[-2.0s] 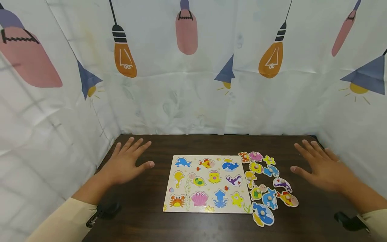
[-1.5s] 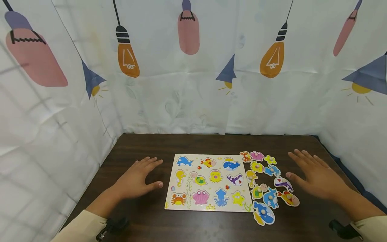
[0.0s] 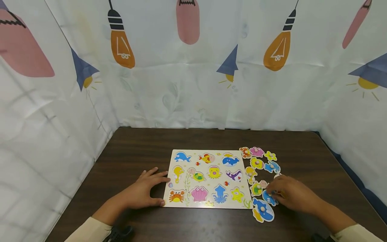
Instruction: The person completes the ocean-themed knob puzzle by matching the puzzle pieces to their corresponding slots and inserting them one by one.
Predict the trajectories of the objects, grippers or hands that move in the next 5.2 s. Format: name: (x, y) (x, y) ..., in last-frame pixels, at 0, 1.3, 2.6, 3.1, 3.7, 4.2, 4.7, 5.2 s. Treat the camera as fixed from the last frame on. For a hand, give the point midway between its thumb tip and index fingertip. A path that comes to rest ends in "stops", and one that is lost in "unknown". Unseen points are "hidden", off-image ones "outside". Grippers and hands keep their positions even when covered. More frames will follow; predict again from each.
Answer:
light blue shark puzzle piece: (270, 197) (263, 183) (237, 163) (229, 160) (219, 158) (212, 157) (206, 157) (201, 156)
right hand: (265, 198) (261, 188) (234, 168) (225, 163) (215, 161) (208, 160) (202, 159) (196, 158)

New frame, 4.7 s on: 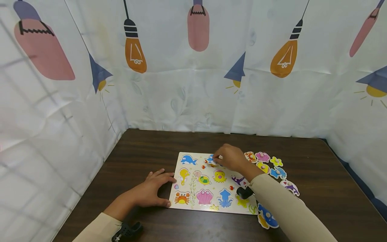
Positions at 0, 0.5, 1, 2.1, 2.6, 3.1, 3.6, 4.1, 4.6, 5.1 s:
light blue shark puzzle piece: (212, 160) (207, 159) (202, 159) (190, 159) stops
right hand: (208, 162) (202, 161) (197, 161) (185, 161) (182, 160) (180, 161) (180, 161) (188, 163) (203, 167) (218, 169)

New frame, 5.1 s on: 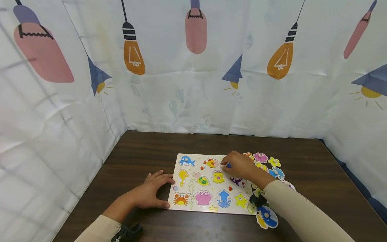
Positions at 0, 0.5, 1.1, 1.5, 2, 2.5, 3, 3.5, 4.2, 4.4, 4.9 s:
red and yellow fish puzzle piece: (293, 202) (293, 202) (293, 202) (293, 202) (293, 202) (293, 202) (292, 202) (288, 197) (273, 182) (269, 179) (256, 173)
right hand: (216, 170) (234, 173) (251, 177) (262, 181) (275, 188) (285, 198) (289, 206) (287, 202) (270, 186) (266, 183) (253, 177)

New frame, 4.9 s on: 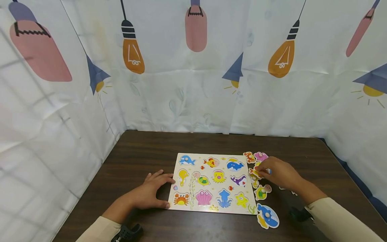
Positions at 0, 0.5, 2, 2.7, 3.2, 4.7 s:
red and yellow fish puzzle piece: (257, 173) (248, 169) (225, 162) (217, 163) (213, 162) (211, 162)
right hand: (254, 177) (243, 171) (219, 164) (212, 164) (208, 164) (207, 166)

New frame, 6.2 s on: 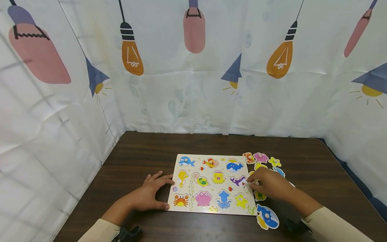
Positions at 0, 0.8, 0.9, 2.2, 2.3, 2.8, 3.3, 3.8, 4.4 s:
blue whale puzzle piece with yellow spout: (267, 216) (267, 216) (267, 216) (274, 208) (274, 208) (275, 196) (271, 184) (266, 178) (256, 173)
right hand: (244, 188) (259, 208) (259, 211) (270, 212) (270, 213) (273, 202) (269, 188) (263, 182) (253, 177)

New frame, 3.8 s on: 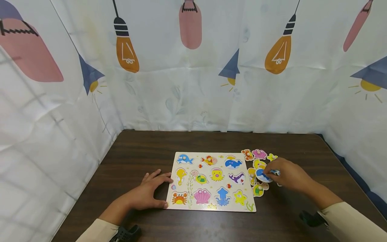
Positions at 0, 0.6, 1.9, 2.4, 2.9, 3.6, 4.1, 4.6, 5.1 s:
blue whale puzzle piece with yellow spout: (265, 175) (255, 170) (239, 164) (235, 163) stops
right hand: (262, 179) (252, 174) (236, 167) (231, 165) (228, 165) (227, 166) (235, 168) (241, 172) (247, 179)

